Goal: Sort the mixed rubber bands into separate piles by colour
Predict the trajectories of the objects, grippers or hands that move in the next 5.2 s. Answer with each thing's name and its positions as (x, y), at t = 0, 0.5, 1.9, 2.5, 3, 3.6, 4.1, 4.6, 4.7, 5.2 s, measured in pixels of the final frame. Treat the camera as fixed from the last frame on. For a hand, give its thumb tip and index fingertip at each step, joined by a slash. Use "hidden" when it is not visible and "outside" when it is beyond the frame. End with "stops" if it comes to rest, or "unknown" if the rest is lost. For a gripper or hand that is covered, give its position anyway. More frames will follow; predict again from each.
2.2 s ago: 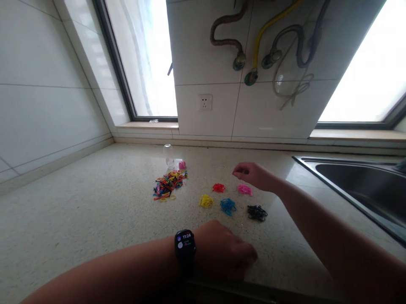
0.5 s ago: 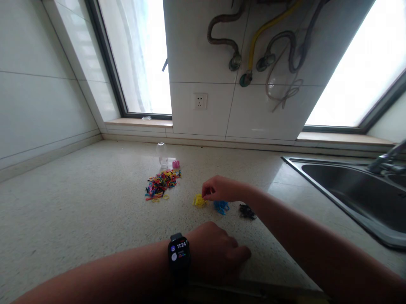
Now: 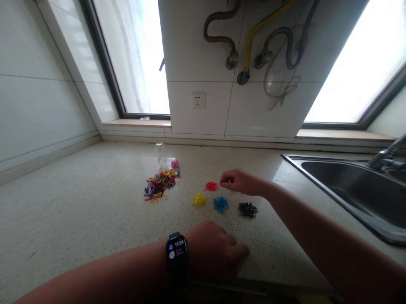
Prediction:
left hand: (238, 268)/(239, 255) (236, 264)/(242, 256) (167, 173)/(165, 174) (166, 172)/(164, 173) (177, 167)/(176, 170) (207, 191)/(208, 193) (200, 193)/(200, 193) (152, 163)/(153, 165) (148, 164)/(150, 167) (150, 167)/(152, 169)
right hand: (221, 186)/(221, 187) (245, 180)/(245, 183) (246, 181)/(245, 183) (246, 180)/(245, 183) (245, 181)/(244, 184) (234, 184)/(232, 186) (238, 184)/(237, 186) (236, 185)/(235, 187) (234, 184)/(233, 186) (183, 191)/(182, 192)

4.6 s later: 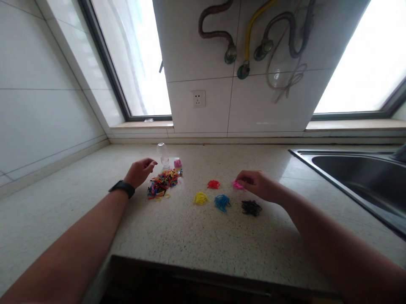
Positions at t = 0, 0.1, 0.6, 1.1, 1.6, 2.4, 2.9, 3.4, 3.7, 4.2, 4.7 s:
black rubber band: hidden hidden hidden hidden (168, 183) (246, 194) (250, 202) hidden hidden hidden hidden
pink rubber band: hidden hidden hidden hidden hidden hidden hidden hidden hidden (180, 179) (201, 182)
left hand: (155, 163)/(157, 165) (152, 165)/(153, 167) (154, 167)/(156, 169) (155, 167)/(156, 169) (155, 168)/(156, 170) (154, 170)/(156, 171) (155, 172)/(156, 173) (156, 169)/(158, 170) (171, 171)/(172, 172) (179, 181)/(180, 181) (201, 181)/(200, 181)
right hand: (238, 183)/(237, 185) (236, 182)/(235, 184) (184, 190)/(183, 190) (159, 195)/(166, 192) (168, 182)/(171, 185) (248, 193)/(250, 196) (250, 199)/(253, 202) (249, 185)/(252, 191) stops

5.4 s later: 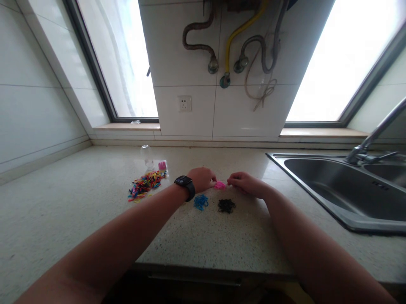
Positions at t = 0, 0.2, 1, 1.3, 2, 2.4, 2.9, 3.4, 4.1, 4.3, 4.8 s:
blue rubber band: hidden hidden hidden hidden hidden hidden hidden (160, 175) (186, 182) (201, 196) hidden
left hand: (216, 183)/(215, 183) (213, 189)/(213, 188) (198, 252)/(204, 251) stops
right hand: (226, 182)/(229, 186) (226, 182)/(229, 187) (221, 176)/(223, 180) (185, 176)/(186, 177) (158, 186)/(159, 184) (160, 184)/(160, 184) (160, 184)/(161, 184) (165, 178)/(165, 178) (190, 183)/(189, 183) (204, 196)/(203, 198) (218, 181)/(217, 184)

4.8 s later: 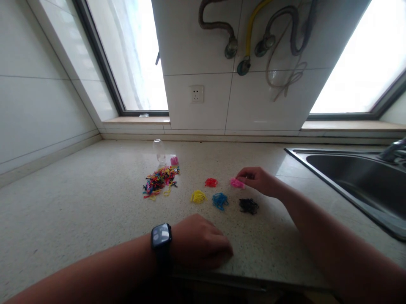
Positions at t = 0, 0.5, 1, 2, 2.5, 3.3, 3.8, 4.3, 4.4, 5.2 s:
blue rubber band: hidden hidden hidden (178, 170) (221, 202) hidden hidden hidden hidden hidden
left hand: (225, 258)/(229, 257) (187, 184)/(190, 183) (176, 181)/(178, 183) (179, 173)/(176, 176) (223, 202)/(219, 201) (226, 219)/(226, 217) (223, 255)/(211, 250) stops
right hand: (238, 179)/(236, 182) (241, 178)/(240, 180) (240, 179)/(239, 181) (240, 179)/(239, 182) (238, 179)/(237, 181) (239, 178)/(238, 181) (237, 176)/(235, 178) (196, 176)/(194, 176) (189, 177)/(187, 177) (191, 178)/(190, 177)

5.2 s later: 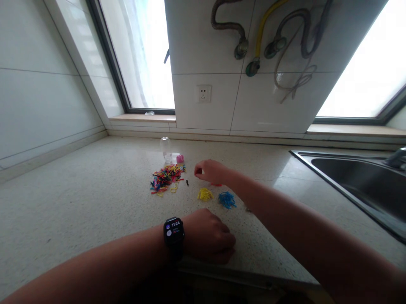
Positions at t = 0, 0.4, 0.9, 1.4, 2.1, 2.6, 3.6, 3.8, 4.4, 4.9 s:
black rubber band: (187, 182) (188, 182) (222, 179) (259, 197) hidden hidden hidden hidden hidden hidden
yellow rubber band: (174, 191) (174, 191) (174, 191) (174, 191) (174, 191) (174, 191) (173, 190) (174, 190) (198, 193) (203, 194)
left hand: (232, 252)/(220, 246) (232, 253)/(220, 246) (231, 251)/(219, 246) (230, 248)/(219, 246) (230, 248)/(218, 246) (219, 226)/(207, 224) (171, 188)/(171, 190) (172, 190)/(171, 190) (196, 192)/(193, 192) (200, 193)/(199, 192)
right hand: (198, 176)/(196, 175) (189, 180)/(186, 181) (226, 179)/(224, 180) (259, 197)/(257, 198) (256, 174)/(256, 178) stops

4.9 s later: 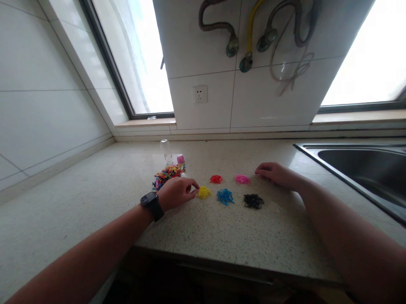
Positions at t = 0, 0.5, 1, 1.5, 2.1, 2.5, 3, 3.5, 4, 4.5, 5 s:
yellow rubber band: hidden hidden hidden hidden (178, 185) (181, 181) (197, 189) hidden hidden hidden hidden
left hand: (198, 191)/(198, 190) (223, 245)/(232, 246) (225, 251)/(231, 250) (225, 250)/(230, 248) (224, 249)/(230, 248) (225, 250)/(231, 248) (224, 250)/(230, 247) (224, 249)/(230, 249) (224, 248)/(230, 250) (209, 217)/(215, 218) (180, 176)/(184, 173)
right hand: (255, 173)/(257, 177) (253, 174)/(256, 177) (225, 172)/(225, 172) (179, 181)/(173, 184) (181, 184)/(180, 185) (184, 182)/(183, 183) (200, 188)/(198, 190) (237, 170)/(238, 173) (254, 167)/(254, 176) stops

